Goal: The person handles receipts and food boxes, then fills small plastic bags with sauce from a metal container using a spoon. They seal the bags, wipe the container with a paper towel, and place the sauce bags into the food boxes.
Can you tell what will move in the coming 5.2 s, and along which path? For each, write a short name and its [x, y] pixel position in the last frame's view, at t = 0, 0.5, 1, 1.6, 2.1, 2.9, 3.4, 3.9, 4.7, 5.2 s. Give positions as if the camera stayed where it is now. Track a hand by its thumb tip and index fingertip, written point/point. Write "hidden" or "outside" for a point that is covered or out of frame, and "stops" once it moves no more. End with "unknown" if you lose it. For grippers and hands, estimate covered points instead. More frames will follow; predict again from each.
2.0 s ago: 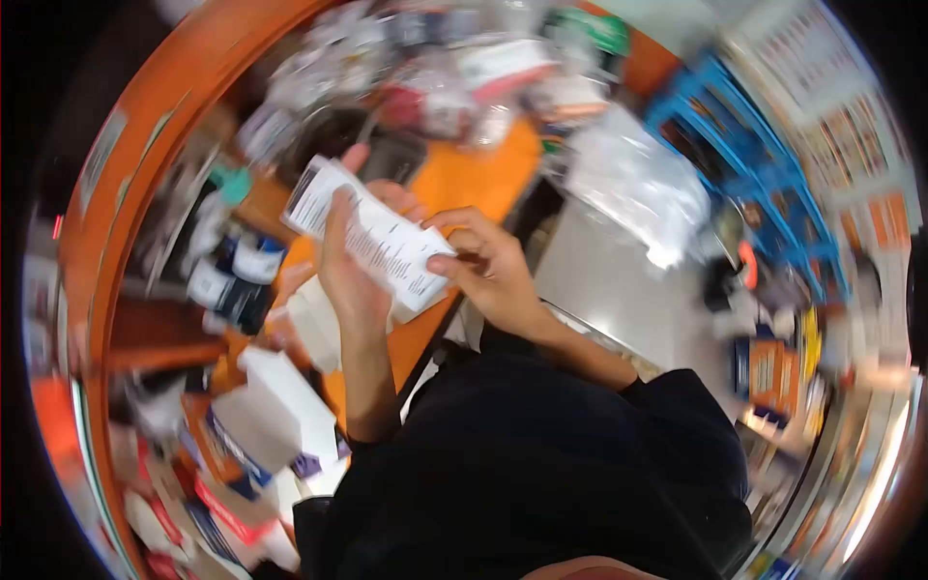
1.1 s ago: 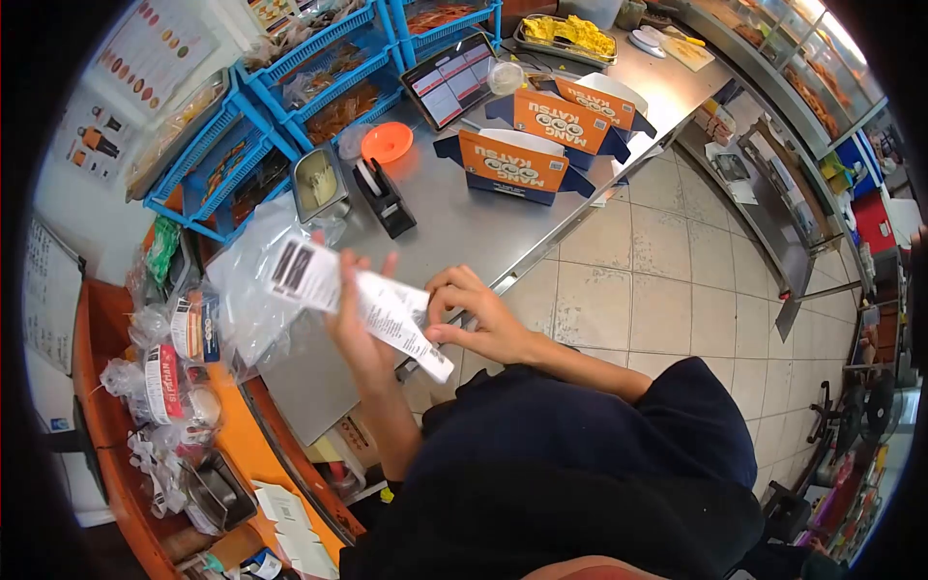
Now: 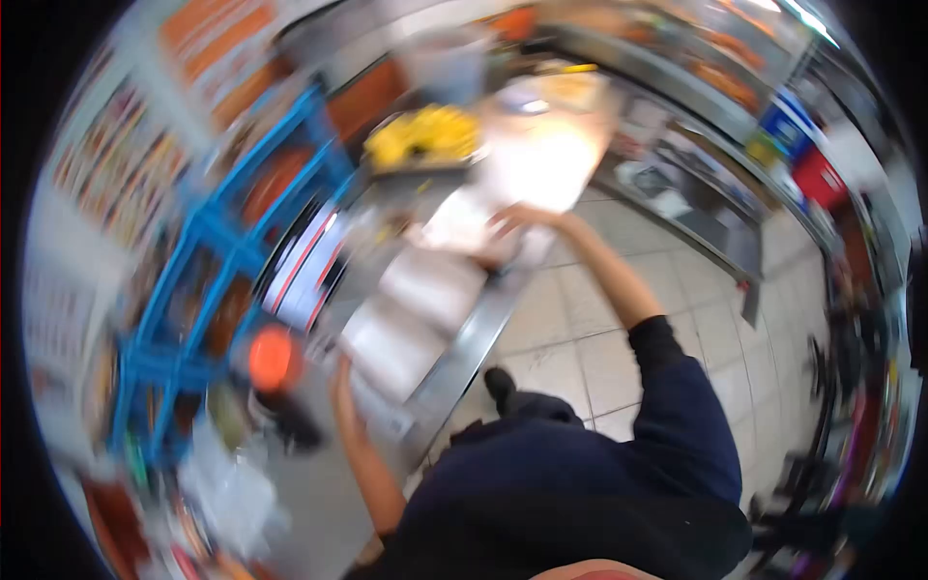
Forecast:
bunch of printed receipts: [377, 409] [367, 396] [351, 377] [443, 273] [445, 281] [463, 287] [426, 284] [485, 291] [526, 279] [523, 278]
food box with wrapped rice: [471, 225] [485, 195] [483, 199] [483, 199] [483, 199] [483, 199] [483, 199] [485, 205] [490, 211] [496, 211]
left hand: [343, 356]/[356, 347] [312, 303]/[310, 296] [306, 363]/[297, 327] [394, 261]/[418, 239] [418, 268]/[426, 259] [444, 273]/[455, 265] [462, 274]/[423, 257] [503, 300]/[478, 278] [526, 284]/[512, 252] [518, 277]/[505, 253]
right hand: [504, 231]/[494, 240] [480, 217]/[489, 229] [525, 179]/[523, 169] [462, 264]/[456, 238] [463, 272]/[451, 253] [465, 271]/[456, 263] [480, 249]/[462, 226] [509, 233]/[511, 238] [485, 183]/[492, 177] [513, 190]/[515, 190]

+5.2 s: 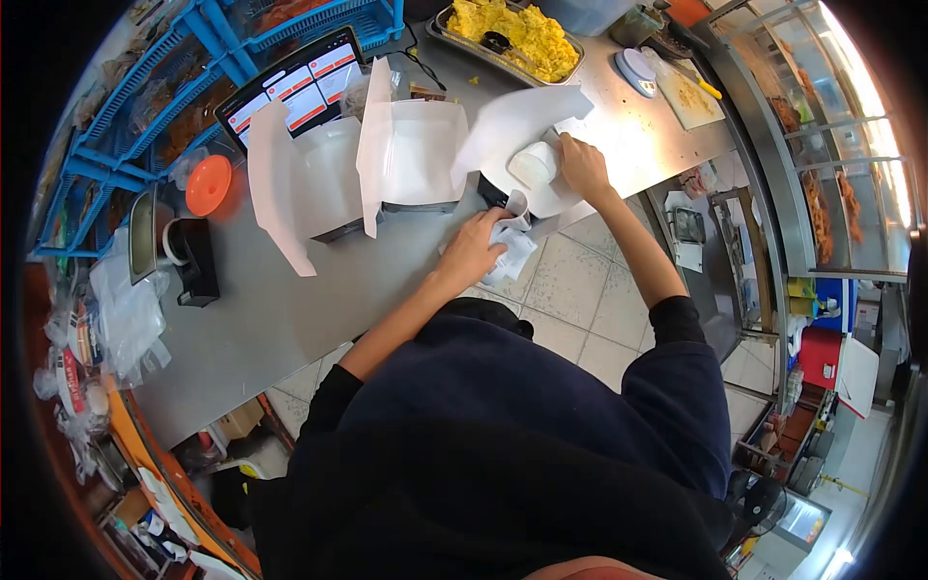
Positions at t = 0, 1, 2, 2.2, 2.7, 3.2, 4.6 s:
bunch of printed receipts: [508, 249] [518, 199] [420, 172] [352, 238] [302, 304] [289, 280] [185, 477]
orange and blue food box: [413, 152] [413, 152] [413, 152] [413, 152] [353, 195] [335, 216] [219, 377]
food box with wrapped rice: [529, 159] [554, 141] [522, 122] stops
single order slip: hidden hidden hidden hidden hidden [326, 281] [243, 420]
left hand: [504, 244]/[507, 211] [519, 180]/[466, 152] [413, 157]/[421, 140] [360, 242]/[349, 238] [307, 311]/[275, 294] [331, 294]/[256, 271] [159, 482]/[132, 445]
right hand: [562, 149]/[564, 150] [586, 155]/[589, 160] [450, 181]/[441, 179] [444, 206]/[427, 175] [344, 250]/[323, 233] [312, 253]/[297, 226] [225, 475]/[234, 474]

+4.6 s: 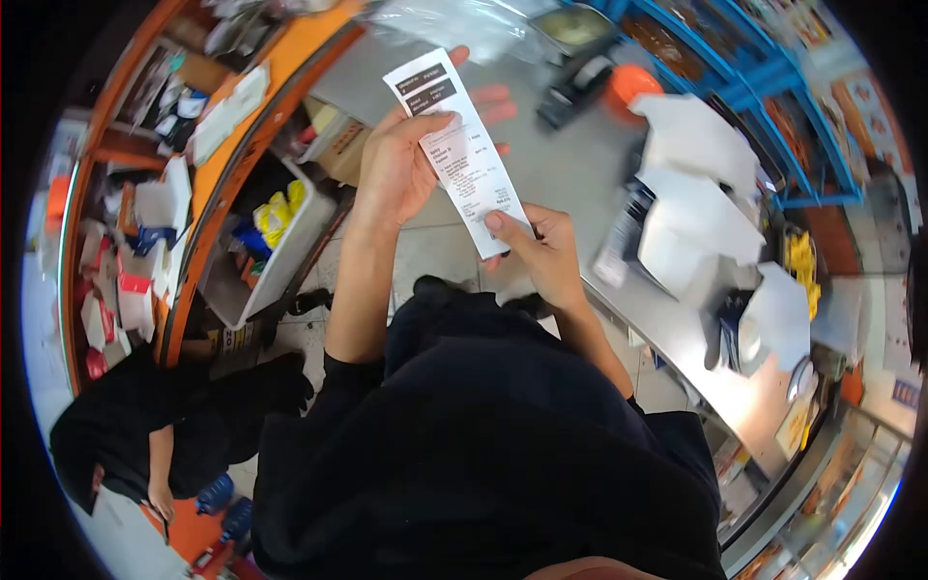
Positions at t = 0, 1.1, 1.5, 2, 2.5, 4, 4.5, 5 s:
bunch of printed receipts: [457, 152] [189, 267] [189, 248] [134, 216] [141, 211] [136, 245] [133, 273] [117, 278]
long curled receipt: hidden [164, 125] [159, 136] [157, 172] [148, 187] [155, 204] [167, 205] [118, 252]
left hand: [450, 109]/[465, 58] [174, 267]/[181, 261] [176, 249]/[181, 249] [135, 189]/[137, 204] [151, 174]/[151, 189] [143, 214]/[140, 236] [126, 245]/[133, 265] [124, 238]/[118, 269]
right hand: [491, 216]/[479, 223] [172, 130]/[168, 116] [171, 139]/[169, 130] [176, 152]/[165, 156] [146, 175]/[150, 177] [146, 212]/[149, 211] [175, 213]/[178, 219] [110, 185]/[109, 183]

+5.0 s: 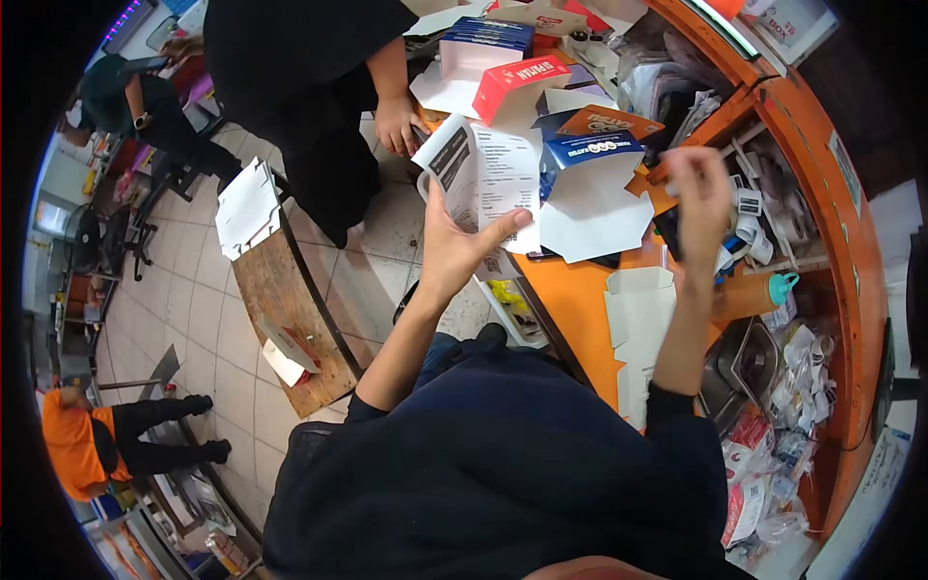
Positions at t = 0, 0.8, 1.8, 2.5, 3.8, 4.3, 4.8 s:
bunch of printed receipts: [452, 167] [247, 445] outside outside outside outside hidden
long curled receipt: [508, 181] [209, 399] hidden hidden hidden hidden hidden
left hand: [524, 218]/[477, 163] [201, 420]/[229, 371] outside outside outside outside outside
right hand: [671, 161]/[677, 158] [223, 404]/[184, 359] [254, 563]/[258, 557] outside outside outside outside

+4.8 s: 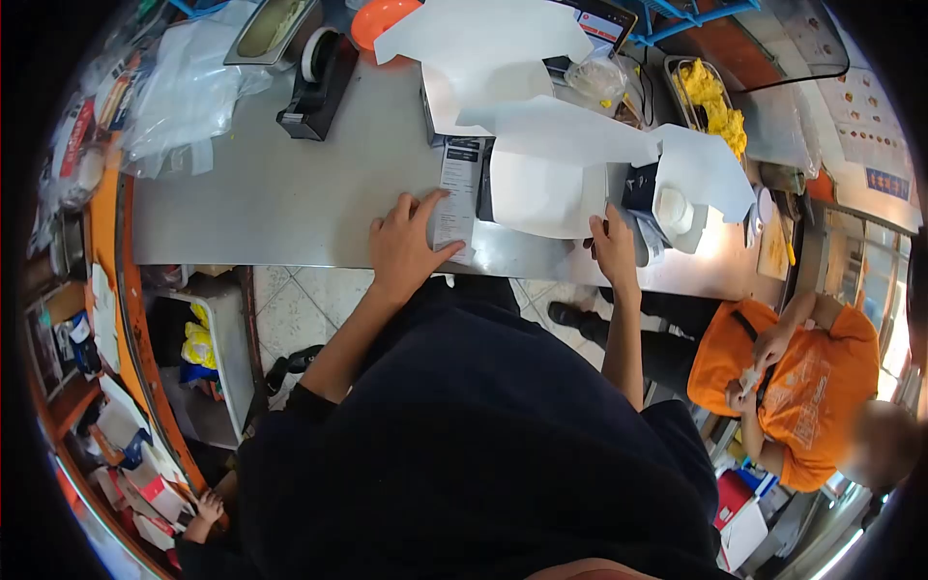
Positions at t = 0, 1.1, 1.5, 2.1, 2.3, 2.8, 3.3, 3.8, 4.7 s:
orange and blue food box: [548, 177] [518, 168] stops
dark sauce packet: hidden hidden hidden hidden hidden outside [468, 76] stops
orange-brown sauce packet: hidden hidden hidden hidden hidden hidden [575, 34] [512, 176] [512, 176]
left hand: [457, 244]/[444, 198] [408, 230]/[398, 203] [341, 315]/[338, 294] [372, 288]/[371, 272] [388, 271]/[391, 257] [392, 269]/[395, 257] [392, 272]/[396, 260] [455, 250]/[421, 225] [328, 278]/[295, 246]
right hand: [590, 213]/[594, 208] outside unknown

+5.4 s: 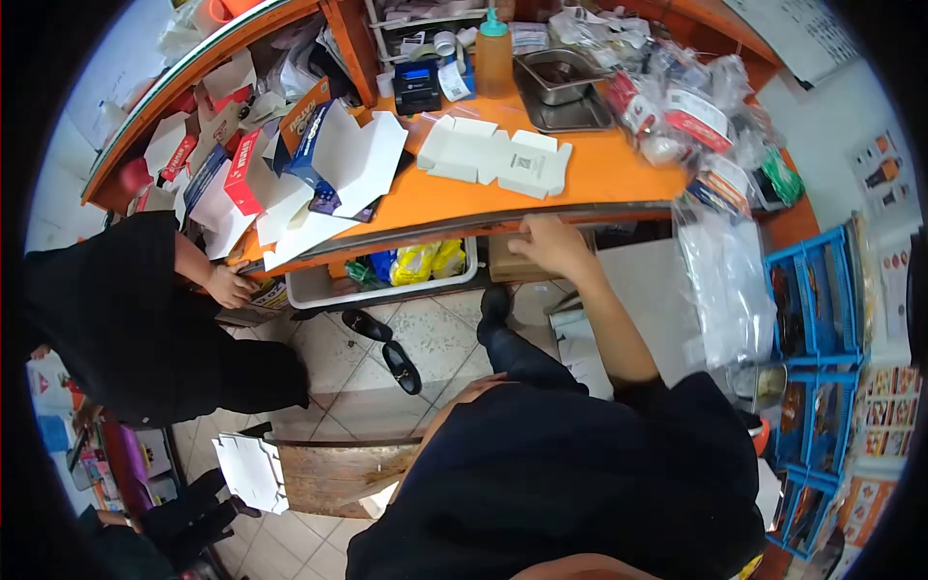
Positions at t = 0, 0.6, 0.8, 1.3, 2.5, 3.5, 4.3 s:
small clear plastic bag: hidden [503, 105] [516, 101] [513, 121] [562, 125] [506, 133] [539, 130]
left hand: [495, 391]/[497, 384] [448, 181]/[454, 177] [474, 152]/[482, 148] [481, 116]/[471, 115] [558, 141]/[570, 115] [510, 141]/[501, 121] [539, 141]/[531, 119]
right hand: [516, 245]/[529, 235] [506, 103]/[510, 104] [511, 104]/[510, 102] [512, 136]/[515, 132] [575, 118]/[583, 128] [572, 177]/[569, 183] [608, 90]/[601, 80]

